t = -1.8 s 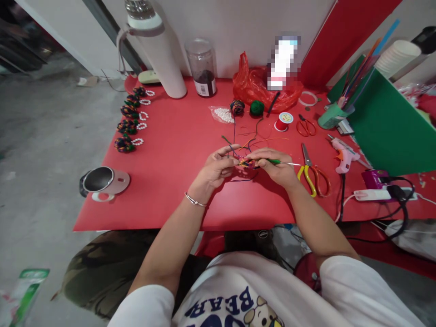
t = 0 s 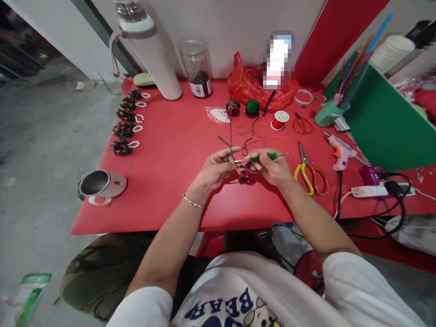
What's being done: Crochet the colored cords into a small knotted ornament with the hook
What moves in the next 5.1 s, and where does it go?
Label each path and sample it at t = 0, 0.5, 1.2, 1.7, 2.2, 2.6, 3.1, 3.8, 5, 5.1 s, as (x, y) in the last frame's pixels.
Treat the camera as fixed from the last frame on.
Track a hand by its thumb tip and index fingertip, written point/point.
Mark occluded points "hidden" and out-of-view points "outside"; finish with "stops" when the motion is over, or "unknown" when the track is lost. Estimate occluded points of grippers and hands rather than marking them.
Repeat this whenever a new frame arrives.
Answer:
green-handled crochet hook: (263, 157) (259, 164) (268, 159) (266, 157) (265, 164) (273, 160) (292, 155) (290, 161) (281, 161) (281, 161)
multicolored crocheted cord ornament: (244, 172) (244, 166) (241, 169) (244, 173) (247, 169) (258, 166) (277, 180) (277, 184) (269, 178) (269, 177)
left hand: (238, 166)/(240, 150) (242, 162)/(241, 148) (231, 168)/(238, 150) (235, 169)/(240, 153) (245, 161)/(241, 145) (258, 161)/(250, 150) (268, 178)/(259, 161) (260, 184)/(252, 168) (244, 173)/(238, 159) (244, 172)/(238, 158)
right hand: (258, 155)/(248, 158) (246, 162)/(239, 157) (255, 160)/(248, 159) (263, 151)/(251, 158) (250, 159)/(242, 157) (264, 157)/(252, 155) (305, 138)/(277, 149) (299, 145)/(274, 157) (276, 154)/(262, 162) (276, 153)/(262, 161)

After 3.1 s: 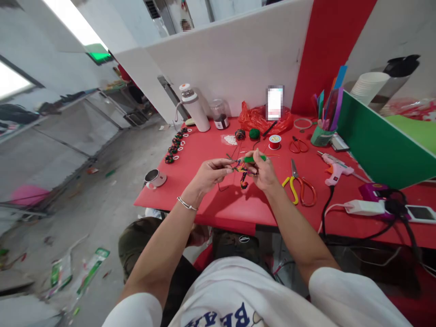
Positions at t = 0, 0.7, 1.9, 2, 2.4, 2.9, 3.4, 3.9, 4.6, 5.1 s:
green-handled crochet hook: (253, 159) (251, 162) (249, 163) (249, 163) (247, 165) (240, 179) (244, 171) (243, 165) (242, 167) (241, 172)
multicolored crocheted cord ornament: (244, 175) (243, 178) (243, 176) (243, 176) (241, 175) (229, 169) (228, 170) (233, 173) (232, 174) (231, 167)
left hand: (235, 172)/(233, 163) (228, 175)/(228, 166) (226, 171)/(226, 164) (226, 171)/(226, 163) (226, 170)/(226, 163) (228, 164)/(225, 159) (220, 166)/(224, 161) (225, 166)/(228, 156) (228, 167)/(226, 155) (229, 164)/(224, 152)
right hand: (255, 146)/(247, 156) (249, 150)/(244, 161) (241, 157)/(240, 165) (241, 157)/(240, 165) (238, 159)/(237, 167) (228, 175)/(226, 173) (231, 170)/(228, 169) (235, 163)/(231, 164) (234, 161)/(234, 162) (232, 169)/(229, 168)

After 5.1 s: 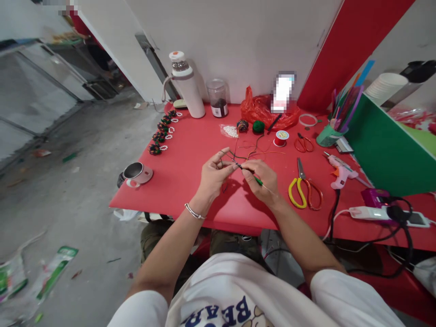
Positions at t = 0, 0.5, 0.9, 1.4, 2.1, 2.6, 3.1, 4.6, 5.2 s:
green-handled crochet hook: (255, 176) (258, 182) (261, 173) (266, 173) (259, 169) (257, 174) (260, 171) (252, 180) (259, 175)
multicolored crocheted cord ornament: (240, 168) (241, 174) (242, 178) (240, 183) (242, 174) (244, 173) (243, 168) (238, 176) (229, 182)
left hand: (241, 166)/(230, 148) (242, 167)/(239, 155) (240, 171)/(238, 157) (231, 176)/(234, 162) (242, 167)/(231, 145) (245, 164)/(233, 145) (243, 166)/(236, 148) (242, 165)/(234, 148) (224, 177)/(229, 164)
right hand: (244, 172)/(239, 169) (245, 183)/(240, 168) (254, 176)/(245, 168) (254, 176)/(247, 171) (250, 165)/(243, 161) (247, 170)/(239, 164) (251, 172)/(244, 165) (245, 176)/(238, 167) (249, 175)/(244, 173)

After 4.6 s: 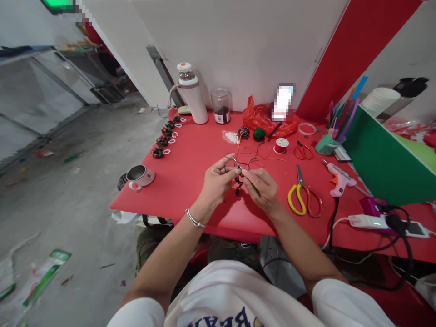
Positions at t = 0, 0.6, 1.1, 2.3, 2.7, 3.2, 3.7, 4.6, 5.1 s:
green-handled crochet hook: (253, 185) (259, 180) (254, 176) (252, 175) stops
multicolored crocheted cord ornament: (238, 181) (230, 187) (239, 184) (240, 181) (237, 176) stops
left hand: (243, 171)/(236, 154) (226, 181)/(230, 169) (243, 179)/(240, 167) (241, 171)/(237, 171) (234, 163)/(234, 162) (236, 174)/(236, 162) stops
right hand: (246, 181)/(240, 172) (250, 181)/(244, 178) (246, 175)/(244, 173) (237, 178)/(246, 173) (241, 163)/(242, 175) (243, 164)/(242, 175) stops

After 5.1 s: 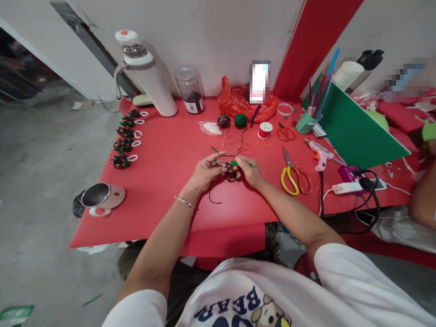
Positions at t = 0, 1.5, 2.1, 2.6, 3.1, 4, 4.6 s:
left hand: (228, 169)/(226, 153) (224, 165)/(222, 153) (224, 168)/(224, 156) (222, 171)/(223, 163) (222, 173)/(224, 164) (221, 172)/(222, 163) (221, 170)/(220, 162)
right hand: (236, 156)/(236, 170) (230, 159)/(233, 170) (231, 161)/(228, 164) (234, 160)/(232, 167) (234, 161)/(233, 168) (233, 163)/(233, 169) (232, 163)/(230, 170)

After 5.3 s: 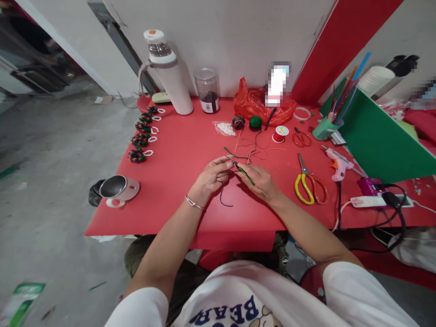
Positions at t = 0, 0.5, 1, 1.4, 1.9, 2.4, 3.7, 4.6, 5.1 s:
green-handled crochet hook: (246, 174) (256, 176) (255, 169) (256, 173) (253, 176) (257, 176) (250, 177) (262, 176) (262, 175)
multicolored crocheted cord ornament: (236, 167) (235, 173) (241, 173) (240, 170) (238, 171) (236, 172) (238, 169) (233, 181) (237, 180)
left hand: (234, 165)/(232, 159) (230, 170)/(229, 163) (238, 171)/(237, 159) (238, 166)/(233, 154) (238, 169)/(238, 159) (232, 173)/(234, 163) (240, 167)/(237, 153) (226, 179)/(234, 168) (233, 178)/(238, 166)
right hand: (239, 175)/(233, 167) (246, 176)/(239, 173) (248, 163)/(240, 168) (244, 167)/(238, 167) (245, 176)/(237, 168) (247, 176)/(240, 171) (242, 174)/(235, 166) (249, 177)/(242, 174) (249, 177)/(243, 172)

